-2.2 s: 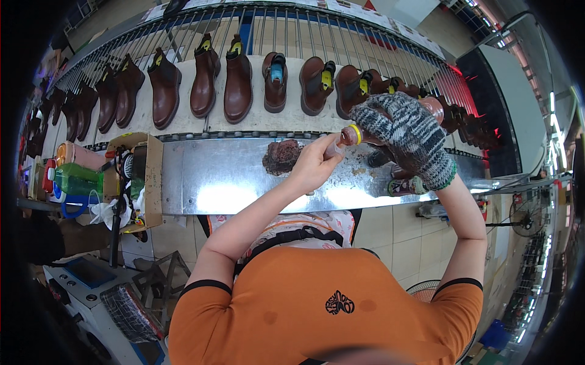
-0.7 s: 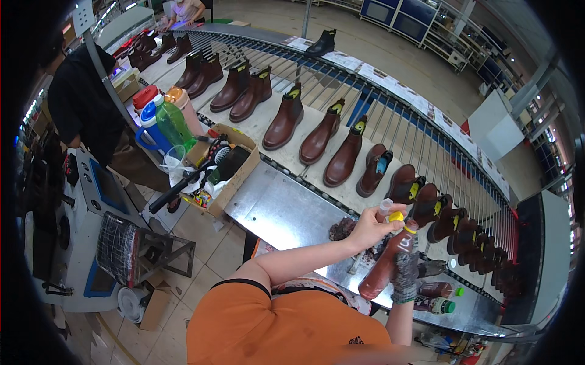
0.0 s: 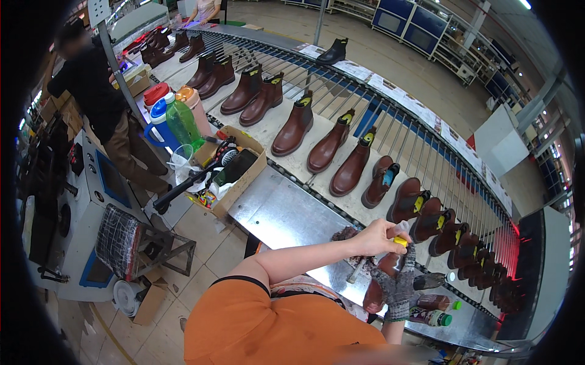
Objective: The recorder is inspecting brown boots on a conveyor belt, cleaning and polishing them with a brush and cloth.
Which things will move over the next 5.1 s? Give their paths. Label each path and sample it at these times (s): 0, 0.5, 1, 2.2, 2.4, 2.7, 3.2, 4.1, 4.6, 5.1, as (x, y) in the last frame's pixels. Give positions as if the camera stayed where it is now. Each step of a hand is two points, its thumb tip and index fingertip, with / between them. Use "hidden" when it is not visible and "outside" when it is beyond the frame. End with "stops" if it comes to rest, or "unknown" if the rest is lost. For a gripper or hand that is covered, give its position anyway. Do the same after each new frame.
plastic bottle of brown liquid: (384, 276) (378, 284) (394, 294) (416, 298) stops
yellow bottle cap: (400, 241) (395, 254) (424, 278) (436, 296) stops
plastic syringe: (399, 229) (389, 239) (370, 248) (338, 227) (341, 227) (341, 232) (377, 255) (379, 270) (367, 280) (370, 290)
syringe plunger: (355, 272) (355, 272) (355, 272) (355, 272) (361, 271) (372, 269) (395, 265) (385, 284) hidden hidden
brown-stained sponge pad: (346, 237) (346, 237) (346, 237) (346, 237) (346, 237) (346, 237) (346, 237) (346, 237) (349, 245) (373, 263)
left hand: (402, 251)/(407, 242) (399, 253)/(402, 252) (383, 257)/(391, 254) (353, 232)/(356, 233) (352, 232)/(354, 236) (350, 237)/(347, 240) (372, 259)/(368, 256) (374, 261)/(382, 249) (346, 220)/(341, 225) (362, 210)/(351, 201)
right hand: (371, 273)/(409, 245) (369, 281)/(406, 249) (394, 290)/(419, 281) (415, 292)/(430, 290) (348, 278)/(357, 265) (351, 284)/(354, 279) (398, 276)/(407, 263) (380, 282)/(394, 270) (355, 292)/(360, 289) (352, 289)/(356, 291)

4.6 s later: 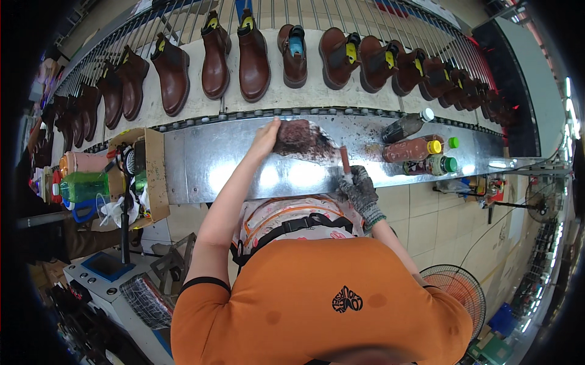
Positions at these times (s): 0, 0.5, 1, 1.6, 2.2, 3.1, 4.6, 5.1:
plastic syringe: (346, 162) (357, 167) (355, 175) (353, 169) (353, 177) (362, 167) (303, 142) (279, 140)
brown-stained sponge pad: (300, 139) (333, 140) stops
brown leather ankle boot: (253, 60) (253, 60) (263, 55) (247, 125) (253, 150) (240, 161) (230, 167) (219, 154)
left hand: (278, 117)/(281, 122) (288, 95)/(274, 93) (269, 53)/(244, 53) (249, 122)/(231, 110) (225, 126)/(230, 117) (214, 156)/(239, 162) (224, 182)/(248, 173) (168, 145)/(212, 150)
right hand: (341, 182)/(345, 174) (338, 178)/(344, 177) (336, 181)/(343, 177) (338, 177)/(344, 171) (348, 189)/(353, 188) (361, 182)/(366, 170) (347, 185)/(327, 156) (311, 169)/(297, 156)

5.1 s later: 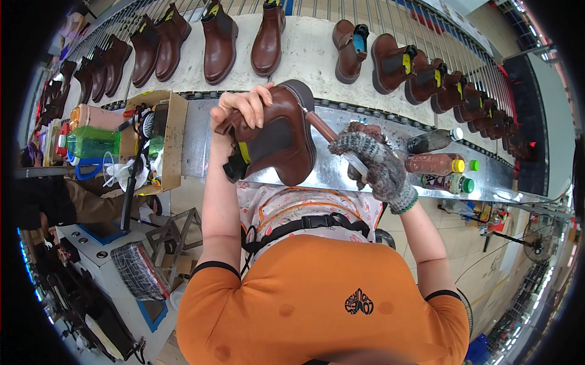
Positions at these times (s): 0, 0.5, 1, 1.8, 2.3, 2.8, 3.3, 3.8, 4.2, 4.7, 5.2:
plastic syringe: (324, 130) (307, 144) (317, 157) (322, 161) (328, 149) (318, 143) (316, 160) (334, 183) (343, 184) (349, 188) (365, 167)
syringe plunger: (355, 162) (333, 165) (340, 178) (341, 185) (342, 175) (329, 171) (340, 180) (359, 208) (361, 216) (375, 218) hidden
brown leather ankle boot: (276, 135) (256, 126) (255, 124) (257, 125) (261, 134) (279, 146) (284, 149) (292, 144) (293, 138) (284, 137) (249, 124)
left hand: (205, 114)/(251, 128) (180, 95)/(215, 105) (180, 89)/(211, 97) (181, 98)/(203, 92) (221, 124)/(205, 118) (264, 171)/(240, 157) (280, 186)/(269, 174) (292, 177)/(283, 169) (288, 160)/(286, 156) (259, 155)/(271, 153) (185, 101)/(196, 108)
right hand: (353, 167)/(339, 150) (330, 161)/(317, 155) (333, 178)/(325, 166) (362, 162)/(329, 165) (352, 163)/(334, 158) (334, 166)/(322, 153) (339, 176)/(328, 165) (355, 204)/(346, 193) (361, 215)/(352, 201) (380, 217)/(367, 191) (355, 177)/(361, 168)

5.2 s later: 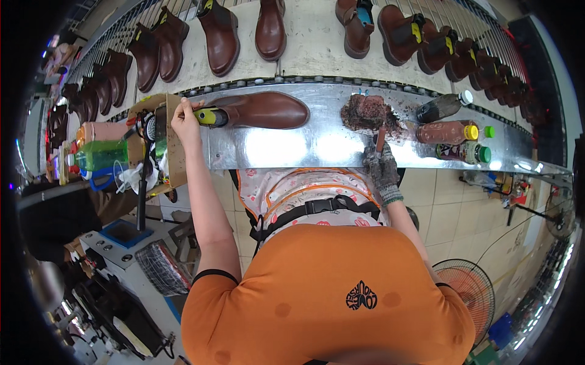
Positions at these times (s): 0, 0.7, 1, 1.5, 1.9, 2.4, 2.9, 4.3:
plastic syringe: (380, 141) (382, 142) (376, 145) (376, 142) (323, 106) (343, 64) (324, 50) (389, 136)
brown leather ankle boot: (254, 110) (245, 138) (245, 135) (245, 132) (250, 127) (269, 116) (272, 96) (311, 24)
left hand: (186, 98)/(197, 102) (187, 155)/(196, 146) (185, 152)/(195, 145) (186, 151)/(196, 145) (188, 144)/(197, 140) (243, 109)/(235, 96) (277, 103)/(268, 78) (310, 31)/outside
right hand: (371, 153)/(376, 143) (370, 154)/(376, 149) (363, 162)/(360, 150) (355, 160)/(351, 149) (292, 140)/(307, 119) (293, 123)/(312, 88) (278, 111)/(293, 83) (375, 145)/(383, 134)

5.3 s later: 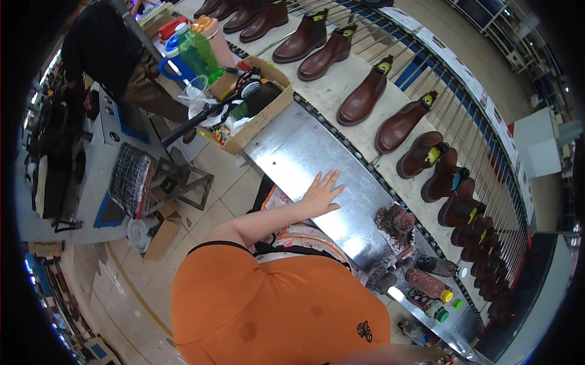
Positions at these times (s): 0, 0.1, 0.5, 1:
plastic syringe: (402, 255) (403, 255) (392, 251) (362, 240)
left hand: (341, 207)/(345, 185) (340, 209)/(344, 189) (384, 193)/(376, 195) (294, 116)/(289, 114)
right hand: (380, 240)/(387, 235) (379, 237)/(386, 231) (373, 240)/(375, 230) outside

